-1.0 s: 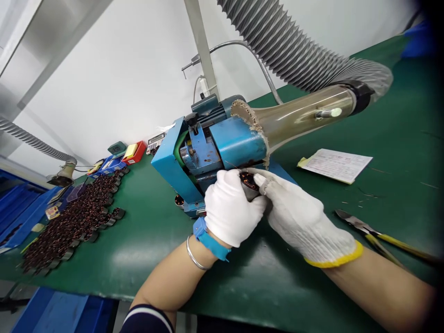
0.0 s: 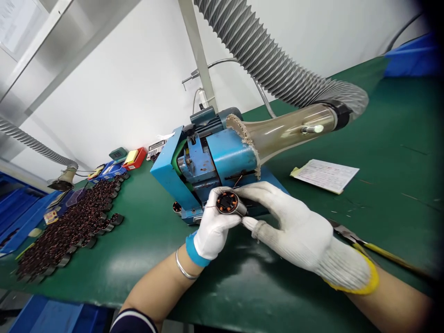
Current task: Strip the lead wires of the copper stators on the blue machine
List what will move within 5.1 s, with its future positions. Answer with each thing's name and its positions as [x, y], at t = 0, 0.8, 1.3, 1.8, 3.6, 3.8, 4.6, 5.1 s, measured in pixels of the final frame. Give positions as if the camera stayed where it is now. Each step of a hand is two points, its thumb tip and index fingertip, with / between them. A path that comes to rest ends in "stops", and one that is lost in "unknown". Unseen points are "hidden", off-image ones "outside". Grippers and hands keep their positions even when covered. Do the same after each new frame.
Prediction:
copper-wound stator: [228, 203] [227, 207] [244, 214] [235, 200] [228, 234] [201, 262] hidden hidden
copper-wound stator: [177, 208] [177, 208] [177, 208] [177, 208] [177, 208] [177, 208] [174, 218] [209, 238]
left hand: [245, 217]/[231, 192] [235, 215]/[226, 191] [256, 218]/[239, 202] [237, 205]/[226, 195] [251, 249]/[226, 224] [219, 278]/[201, 249] [188, 222]/[184, 215] [236, 254]/[215, 221]
right hand: [243, 213]/[231, 192] [264, 194]/[256, 171] unknown

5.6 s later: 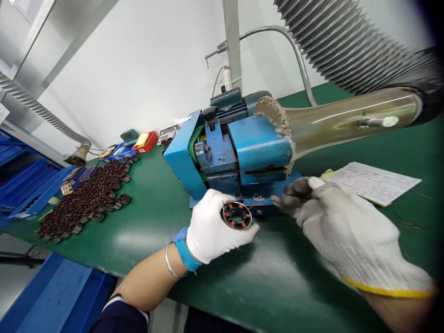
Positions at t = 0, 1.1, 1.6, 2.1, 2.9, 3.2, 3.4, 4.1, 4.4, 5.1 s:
copper-wound stator: [237, 216] [258, 194] [267, 187] [245, 222] [262, 186] [258, 187] [258, 188] [248, 202] [245, 199] [250, 210]
left hand: [255, 221]/[240, 205] [264, 210]/[254, 180] [273, 204]/[253, 175] [245, 189]/[247, 202] [272, 202]/[257, 177] [276, 203]/[260, 177] [275, 202]/[263, 176] [274, 227]/[253, 190] [264, 218]/[250, 182] [253, 218]/[248, 196]

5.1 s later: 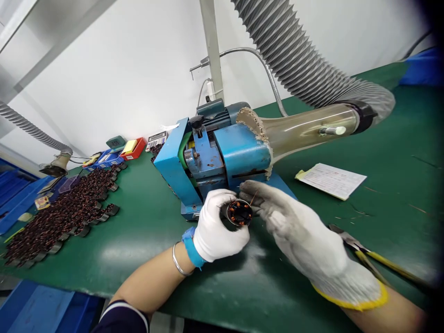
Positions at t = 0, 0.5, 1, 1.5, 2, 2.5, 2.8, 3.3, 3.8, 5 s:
copper-wound stator: [238, 214] [239, 216] [241, 212] [243, 206] [249, 218] [247, 200] [249, 194] [257, 200] [237, 209] [243, 206]
left hand: [241, 220]/[236, 199] [245, 218]/[236, 205] [252, 219]/[233, 196] [247, 218]/[238, 193] [252, 225]/[248, 208] [253, 214]/[237, 190] [254, 206]/[241, 185] [258, 210]/[250, 189] [255, 225]/[239, 197] [247, 217]/[239, 191]
right hand: [267, 211]/[248, 188] [293, 175]/[286, 179] [270, 185]/[263, 185] [237, 215]/[236, 186] [251, 198]/[250, 197] [237, 207]/[236, 185] [240, 199]/[238, 180] [243, 205]/[245, 184] [262, 221]/[228, 210] [236, 213]/[237, 187]

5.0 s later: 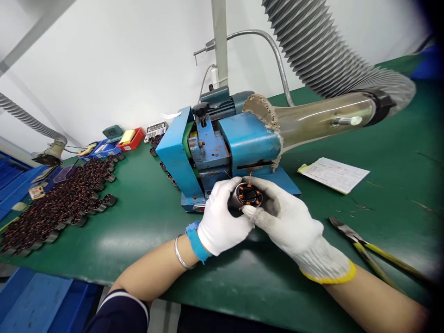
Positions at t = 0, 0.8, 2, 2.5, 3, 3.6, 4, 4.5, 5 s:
copper-wound stator: [247, 197] [255, 182] [241, 201] [235, 197] [238, 202] [244, 202] [242, 191] [247, 186] [249, 186]
left hand: [250, 209]/[244, 182] [261, 192]/[252, 172] [259, 224]/[249, 189] [258, 219]/[243, 188] [248, 211]/[240, 185] [259, 211]/[241, 189] [249, 201]/[237, 182] [261, 195]/[242, 175] [264, 196]/[243, 175]
right hand: [239, 205]/[240, 178] [258, 184]/[248, 169] [266, 200]/[251, 181] [265, 203]/[251, 175] [260, 199]/[246, 190] [271, 178]/[269, 176] [248, 186]/[241, 176] [256, 181]/[248, 170] [256, 179]/[247, 170]

